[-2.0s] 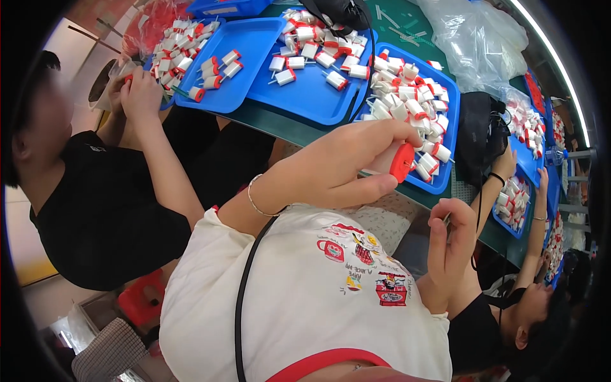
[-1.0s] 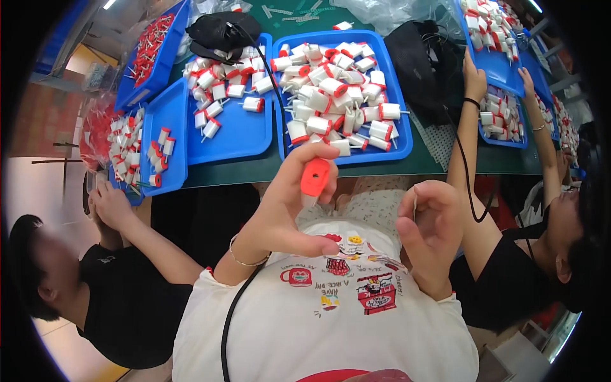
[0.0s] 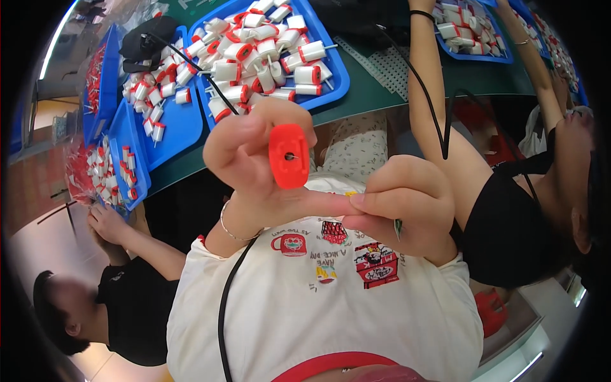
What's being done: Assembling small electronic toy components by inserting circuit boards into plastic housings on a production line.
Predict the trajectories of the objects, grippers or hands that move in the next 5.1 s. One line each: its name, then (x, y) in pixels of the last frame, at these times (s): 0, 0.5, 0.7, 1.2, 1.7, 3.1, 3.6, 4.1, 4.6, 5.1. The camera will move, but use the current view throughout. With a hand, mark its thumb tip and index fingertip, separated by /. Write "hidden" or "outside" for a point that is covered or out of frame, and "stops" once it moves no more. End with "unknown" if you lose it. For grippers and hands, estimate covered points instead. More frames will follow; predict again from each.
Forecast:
white plastic housing with red cap: (288, 157) (289, 195) (268, 189) (265, 172) (265, 173) (276, 184) (233, 167) (192, 178) (295, 186) (318, 184)
green circuit board strip: (398, 227) (369, 225) (342, 214) (304, 172) (333, 160) (327, 174) (375, 81) (361, 73) stops
small green circuit board: hidden hidden hidden hidden (278, 176) (287, 180) (237, 166) (182, 174) (246, 179) (325, 186)
left hand: (357, 209)/(264, 136) (324, 199)/(305, 167) (297, 175)/(271, 156) (296, 182)/(270, 139) (292, 188)/(267, 139) (296, 211)/(286, 172) (239, 188)/(233, 155) (176, 188)/(181, 168) (300, 190)/(298, 179) (334, 201)/(315, 187)
right hand: (345, 220)/(358, 208) (306, 231)/(302, 196) (283, 234)/(265, 190) (278, 207)/(282, 127) (304, 181)/(277, 163) (319, 194)/(299, 168) (363, 79)/(362, 67) (337, 114)/(332, 103) (329, 146)/(323, 139) (328, 203)/(328, 182)

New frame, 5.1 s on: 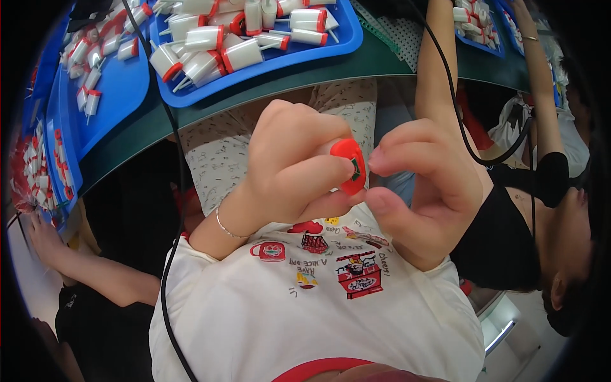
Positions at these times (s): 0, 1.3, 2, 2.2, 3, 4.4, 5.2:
white plastic housing with red cap: (344, 166) (334, 177) (323, 177) (316, 174) (316, 173) (295, 186) (299, 161)
small green circuit board: (355, 170) (347, 181) (339, 176) (333, 175) (325, 176) (311, 186) (316, 159)
left hand: (364, 193)/(346, 170) (341, 181)/(327, 168) (331, 182)/(321, 175) (324, 184)/(314, 180) (333, 178)/(298, 171) (340, 164)/(280, 204) (335, 152)/(286, 178)
right hand: (369, 196)/(379, 163) (352, 179)/(362, 167) (337, 177)/(346, 165) (335, 178)/(342, 163) (336, 178)/(338, 169) (322, 190)/(321, 178) (324, 168)/(326, 157)

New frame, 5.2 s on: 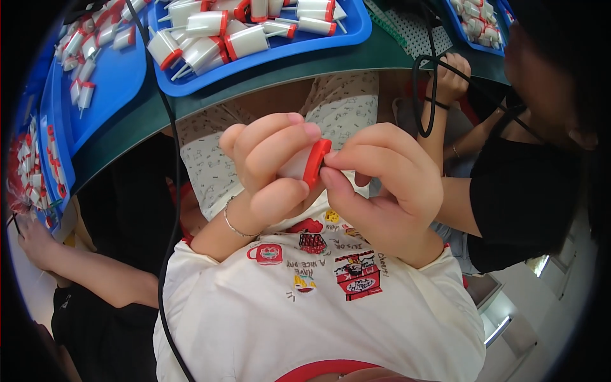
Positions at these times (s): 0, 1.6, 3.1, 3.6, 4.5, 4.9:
white plastic housing with red cap: (306, 162) (352, 127) (348, 175) (314, 219) (322, 214) (341, 223)
small green circuit board: (324, 161) hidden hidden hidden (344, 210) (362, 217)
left hand: (341, 153)/(295, 182) (354, 131)/(354, 135) (357, 176)/(354, 163) (333, 225)/(326, 201) (344, 237)/(322, 204) (353, 226)/(352, 216)
right hand: (331, 169)/(335, 161) (369, 140)/(375, 131) (359, 200)/(366, 185) (326, 233)/(335, 224) (331, 232)/(352, 218) (339, 216)/(359, 203)

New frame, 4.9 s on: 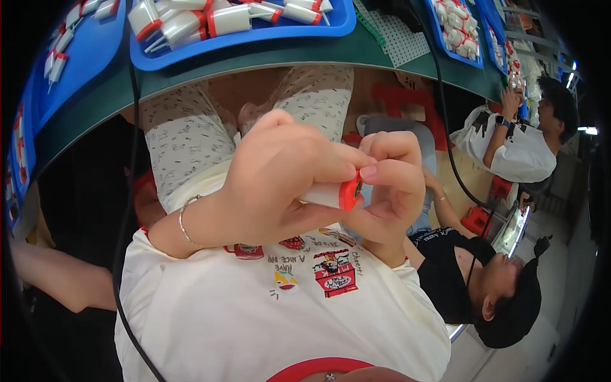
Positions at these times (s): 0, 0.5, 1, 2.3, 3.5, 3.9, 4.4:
white plastic housing with red cap: (337, 192) (306, 153) (309, 156) (318, 161) (316, 175) (320, 170) (311, 182)
small green circuit board: (358, 189) (329, 153) (333, 157) (337, 162) (325, 177) (333, 171) (328, 185)
left hand: (343, 203)/(361, 174) (322, 180)/(312, 134) (333, 188)/(312, 137) (334, 197)/(317, 146) (328, 205)/(304, 155) (334, 205)/(310, 155) (330, 210)/(308, 162)
right hand: (325, 194)/(358, 172) (307, 180)/(331, 147) (310, 186)/(336, 154) (314, 206)/(342, 163) (307, 220)/(339, 183) (307, 213)/(342, 182) (305, 211)/(332, 183)

